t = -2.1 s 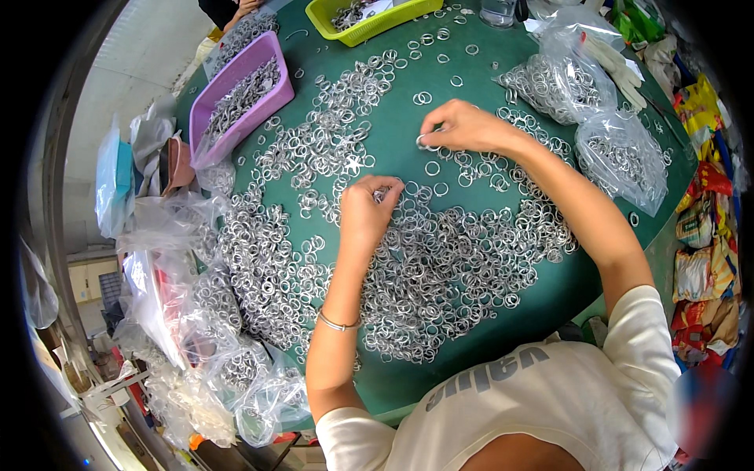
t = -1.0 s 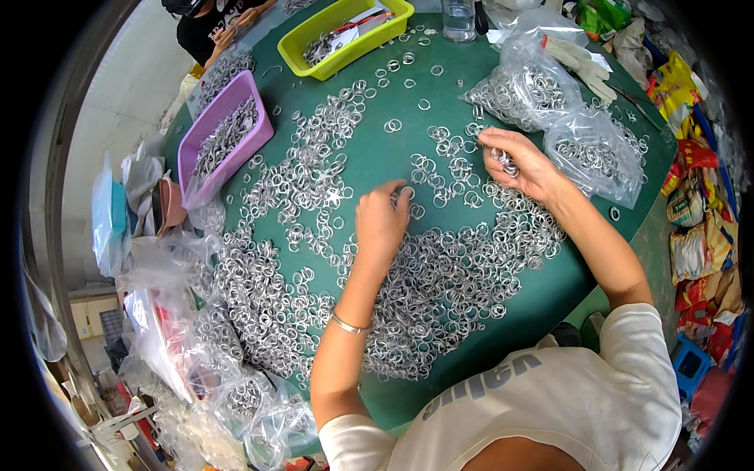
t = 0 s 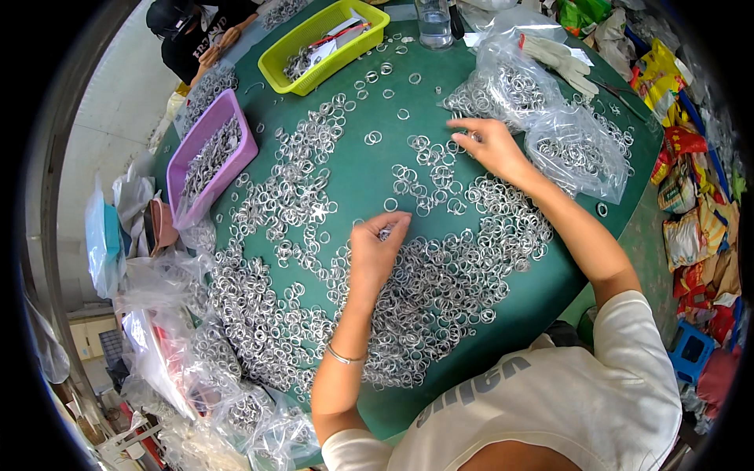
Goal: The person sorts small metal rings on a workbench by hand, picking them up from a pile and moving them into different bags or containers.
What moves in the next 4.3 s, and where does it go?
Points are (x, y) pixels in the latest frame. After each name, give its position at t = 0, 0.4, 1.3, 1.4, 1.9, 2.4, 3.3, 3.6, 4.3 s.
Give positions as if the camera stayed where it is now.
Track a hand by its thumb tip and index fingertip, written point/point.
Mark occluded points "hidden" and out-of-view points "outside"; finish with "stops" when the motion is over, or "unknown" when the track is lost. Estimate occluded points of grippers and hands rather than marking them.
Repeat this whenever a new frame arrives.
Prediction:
handful of silver rings: (474, 137) (482, 165) (461, 243) (468, 248) (516, 85) hidden hidden hidden hidden
left hand: (406, 221)/(405, 214) (408, 224)/(415, 220) (424, 274)/(405, 212) (428, 286)/(400, 221) (397, 270)/(374, 234) (488, 298)/(475, 252) (432, 207)/(431, 200) (420, 213)/(417, 198) (462, 208)/(476, 206)
right hand: (453, 139)/(453, 138) (470, 149)/(455, 154) (466, 211)/(448, 209) (463, 214)/(448, 217) (503, 56)/(505, 50) (482, 266)/(489, 212) (487, 206)/(489, 200) (475, 194)/(477, 185) (488, 222)/(476, 214)

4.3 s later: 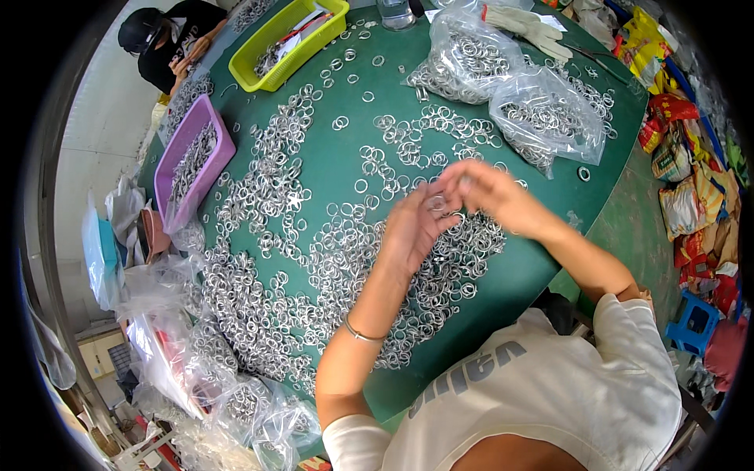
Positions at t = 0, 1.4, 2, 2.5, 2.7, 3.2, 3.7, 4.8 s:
left hand: (432, 183)/(448, 179) (415, 216)/(410, 207) (416, 244)/(407, 226) (392, 265)/(389, 258) (363, 261)/(363, 253) (435, 328)/(422, 315) (382, 337)/(375, 335) (398, 345)/(378, 333)
right hand: (458, 194)/(445, 187) (438, 135)/(442, 123) (470, 202)/(448, 170) (468, 178)/(463, 160) (462, 256)/(435, 223) (454, 209)/(449, 200) (463, 283)/(460, 274) (424, 265)/(424, 276)

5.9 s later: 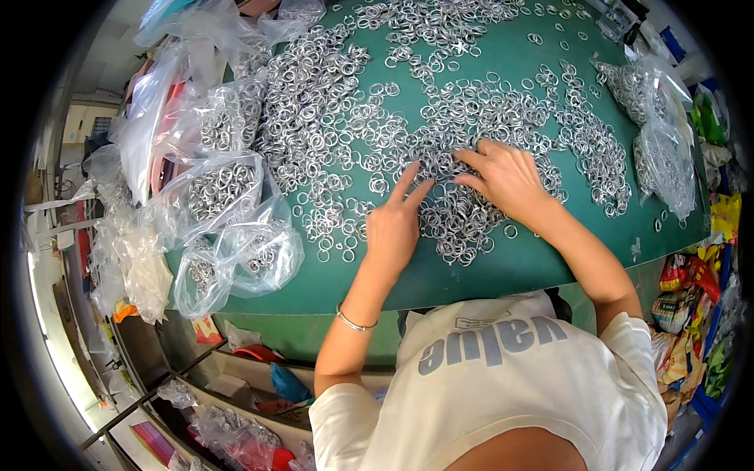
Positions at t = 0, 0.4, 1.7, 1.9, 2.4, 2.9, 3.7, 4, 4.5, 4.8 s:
small bunch of silver rings: hidden hidden hidden hidden (410, 249) (429, 254) (458, 262) (454, 267) (356, 276) (329, 258)
left hand: (412, 206)/(426, 187) (380, 211)/(378, 194) (418, 236)/(411, 226) (418, 236)/(412, 228) (430, 237)/(429, 232) (433, 238)/(428, 231) (443, 232)/(467, 230) (458, 245)/(472, 243) (364, 253)/(357, 246) (339, 249)/(326, 243)
right hand: (462, 182)/(464, 156) (533, 161)/(524, 151) (478, 201)/(482, 189) (503, 175)/(509, 165) (482, 209)/(481, 198) (458, 201)/(453, 184) (451, 265)/(449, 255) (456, 192)/(453, 180) (494, 151)/(491, 137) (375, 243)/(361, 233)

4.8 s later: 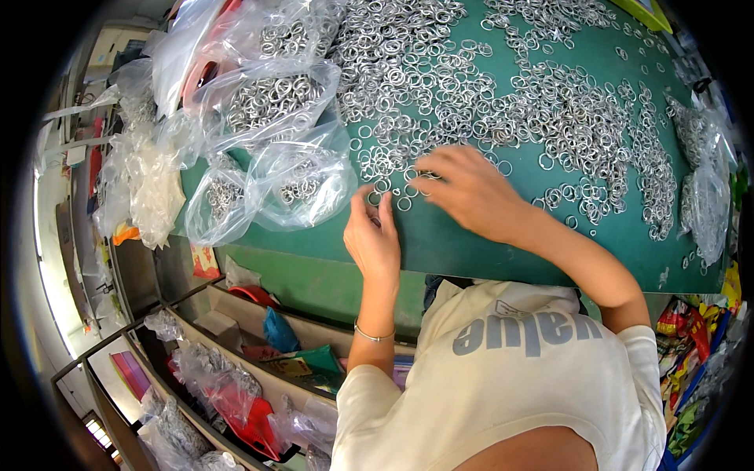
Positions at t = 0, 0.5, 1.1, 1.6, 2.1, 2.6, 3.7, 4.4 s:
small bunch of silver rings: (375, 206) (362, 213) (368, 229) (391, 233) (417, 238) (429, 234) hidden (391, 196)
left hand: (388, 198)/(374, 189) (371, 193)/(371, 189) (381, 209)/(377, 205) (403, 201)/(398, 187) (425, 217)/(427, 203) (426, 201)/(445, 195) (384, 149)/(378, 138) (395, 171)/(403, 154)
right hand: (435, 199)/(423, 185) (430, 194)/(424, 183) (439, 172)/(431, 171) (421, 192)/(417, 183) (475, 178)/(472, 171) (505, 159)/(496, 156) (507, 139)/(491, 127) (411, 114)/(409, 110)

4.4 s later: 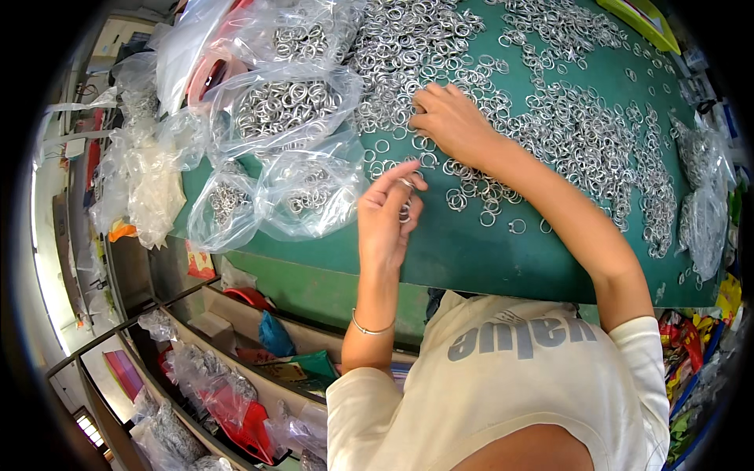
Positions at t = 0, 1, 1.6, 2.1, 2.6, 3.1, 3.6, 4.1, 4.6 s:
small bunch of silver rings: (405, 210) (402, 216) (423, 178) (464, 205) (433, 190) (407, 177) (406, 169) (405, 161) hidden
left hand: (411, 185)/(419, 168) (419, 191)/(417, 181) (448, 164)/(452, 156) (490, 191)/(495, 179) (491, 217)/(485, 186) (419, 162)/(413, 147) (466, 179)/(460, 161) (424, 145)/(414, 135) (479, 142)/(480, 134)
right hand: (426, 127)/(424, 123) (488, 186)/(485, 167) (498, 178)/(491, 178) outside (507, 207)/(497, 173) (578, 131)/(586, 108) (538, 157)/(537, 133) (560, 139)/(548, 124) (554, 110)/(540, 102)

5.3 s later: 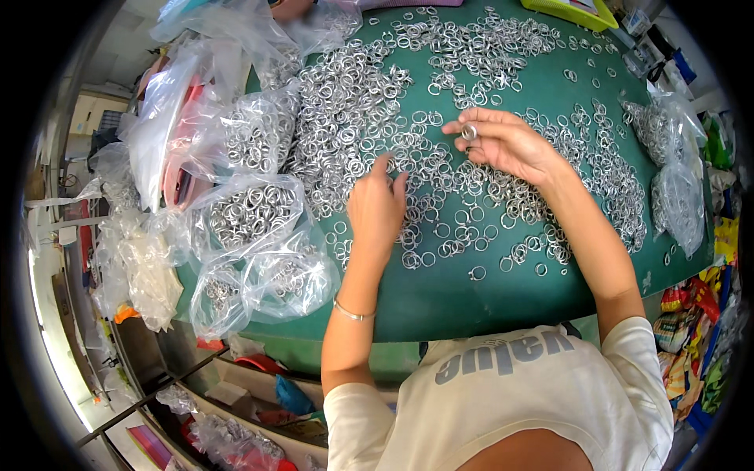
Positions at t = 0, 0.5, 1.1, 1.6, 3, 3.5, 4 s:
small bunch of silver rings: hidden hidden hidden (351, 230) (442, 282) (401, 243) hidden
few silver rings: hidden hidden hidden hidden (510, 237) (521, 269) (520, 245)
left hand: (406, 176)/(395, 162) (431, 203)/(428, 200) (426, 226)/(417, 194) (366, 209)/(365, 205) (469, 275)/(471, 267) (429, 224)/(427, 223) (311, 157)/(325, 156)
right hand: (467, 114)/(456, 120) (426, 147)/(437, 139) (464, 219)/(464, 190) (544, 141)/(550, 127) (519, 229)/(516, 242) (505, 248)/(498, 255) (532, 213)/(500, 218)

